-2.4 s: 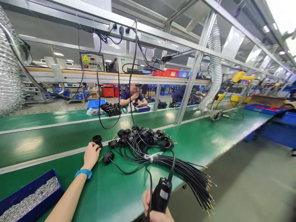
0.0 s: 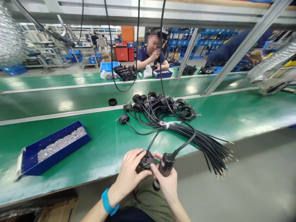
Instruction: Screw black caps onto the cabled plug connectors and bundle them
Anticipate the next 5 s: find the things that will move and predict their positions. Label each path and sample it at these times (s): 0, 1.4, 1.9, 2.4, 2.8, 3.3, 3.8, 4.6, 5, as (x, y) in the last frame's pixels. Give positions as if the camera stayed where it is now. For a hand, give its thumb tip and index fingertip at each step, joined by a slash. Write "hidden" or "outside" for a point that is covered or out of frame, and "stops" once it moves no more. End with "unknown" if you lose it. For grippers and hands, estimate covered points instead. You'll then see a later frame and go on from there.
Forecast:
black electric screwdriver: (164, 169) (178, 153) (169, 149) (162, 145) (162, 148) (161, 148) (165, 146) (175, 155) (170, 152)
round black finned cap: (145, 162) (148, 160) (150, 155) (145, 158) stops
left hand: (149, 170)/(148, 152) (153, 166)/(154, 165) (154, 165)/(151, 156) (84, 132)/(83, 134) (82, 128)/(82, 134) (84, 129)/(88, 130) (144, 165)/(146, 165) (147, 164)/(149, 169) (147, 163)/(147, 171)
right hand: (151, 164)/(154, 154) (157, 151)/(158, 145) unknown

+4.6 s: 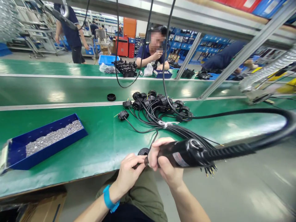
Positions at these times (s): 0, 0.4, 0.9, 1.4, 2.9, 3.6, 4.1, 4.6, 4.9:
black electric screwdriver: (178, 154) (173, 151) (167, 148) (163, 149) (178, 164) hidden hidden (175, 159) (178, 162)
left hand: (145, 161)/(146, 166) (145, 160)/(145, 168) (146, 162)/(146, 164) (147, 162)/(146, 162) (148, 160)/(146, 157) (78, 126)/(73, 127) (74, 118)/(74, 122) (140, 169)/(142, 167) (146, 169)/(142, 172)
right hand: (157, 156)/(153, 146) (152, 153)/(151, 144) (144, 151)/(146, 144) (141, 151)/(145, 147) (186, 183)/(161, 150) unknown

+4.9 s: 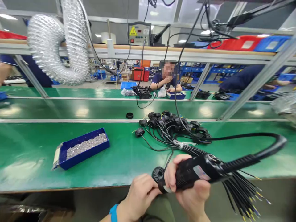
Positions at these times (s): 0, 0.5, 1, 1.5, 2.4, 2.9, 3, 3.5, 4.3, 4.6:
black electric screwdriver: (191, 173) (181, 164) (175, 163) (178, 162) (172, 160) (221, 190) (227, 198) (225, 200) (220, 195) (217, 185)
left hand: (161, 189)/(157, 193) (160, 180)/(156, 181) (160, 184)/(160, 177) (162, 184)/(159, 180) (164, 183)/(161, 173) (164, 189)/(160, 165) (150, 172)/(147, 155) (116, 135)/(110, 136) (97, 137)/(94, 140) (123, 151)/(123, 152)
right hand: (210, 187)/(177, 163) (181, 176)/(168, 156) (170, 171)/(164, 159) (173, 171)/(165, 155) (170, 168)/(163, 159) (229, 215)/(190, 169) outside/(198, 176) (234, 214)/(203, 184) (234, 208)/(204, 182) (241, 198)/(202, 174)

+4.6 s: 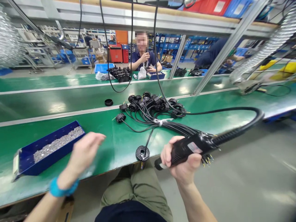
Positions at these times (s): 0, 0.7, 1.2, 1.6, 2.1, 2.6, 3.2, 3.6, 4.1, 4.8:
black electric screwdriver: (184, 150) (183, 148) (177, 147) (170, 146) (169, 147) (159, 139) (159, 134) (169, 136) (180, 136) (180, 136)
left hand: (102, 140)/(103, 140) (147, 164)/(145, 167) (150, 159)/(149, 159) (151, 161)/(148, 158) (151, 159)/(149, 158) (150, 159)/(150, 145) (150, 159)/(148, 145) (150, 160)/(148, 142) (79, 127)/(76, 130) (83, 129)/(81, 134)
right hand: (201, 156)/(173, 144) (199, 159)/(167, 140) (188, 159)/(164, 140) (169, 158)/(157, 140) (166, 158)/(155, 140) (155, 150)/(149, 138) (158, 141)/(151, 135) (178, 131)/(161, 128) (190, 137)/(170, 130) (191, 136)/(169, 130)

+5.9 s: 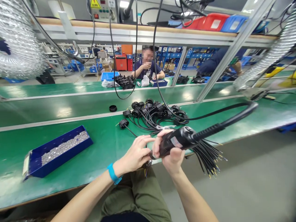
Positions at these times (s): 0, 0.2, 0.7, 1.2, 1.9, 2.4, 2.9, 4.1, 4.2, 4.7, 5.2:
black electric screwdriver: (172, 142) (165, 143) (161, 139) (160, 138) (155, 140) (183, 140) (204, 125) (214, 125) (216, 124) (212, 122) (212, 122)
shallow round black cover: (113, 109) (113, 109) (113, 109) (113, 109) (113, 109) (113, 109) (113, 109) (107, 116) (107, 117) (109, 115) (109, 115)
left hand: (152, 157)/(152, 157) (154, 175)/(155, 153) (152, 174)/(154, 154) (152, 172)/(151, 154) (152, 170)/(150, 155) (151, 171)/(149, 149) (118, 124)/(118, 122) (107, 117)/(103, 120) (107, 117)/(103, 119) (163, 123)/(165, 124) (154, 116)/(152, 112)
right hand: (176, 150)/(160, 136) (167, 147)/(156, 137) (160, 143)/(153, 149) (159, 144)/(152, 139) (152, 147)/(149, 140) (190, 140)/(174, 134) (193, 124)/(202, 126) (202, 119)/(207, 115) (197, 120)/(200, 116) (168, 135)/(172, 131) (168, 135)/(173, 131)

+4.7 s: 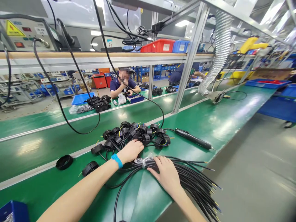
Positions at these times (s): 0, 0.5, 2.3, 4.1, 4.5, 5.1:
round black finned cap: outside outside outside outside outside (110, 145)
blue bin of screws: (12, 213) (12, 213) (12, 213) hidden outside outside
left hand: (141, 152)/(144, 152) (130, 143)/(127, 138) (70, 159)/(68, 153) unknown
right hand: (149, 167)/(153, 159) (149, 167)/(154, 159) (151, 168)/(155, 156) (124, 199)/(119, 194) (104, 196)/(105, 199) (103, 152)/(106, 143)

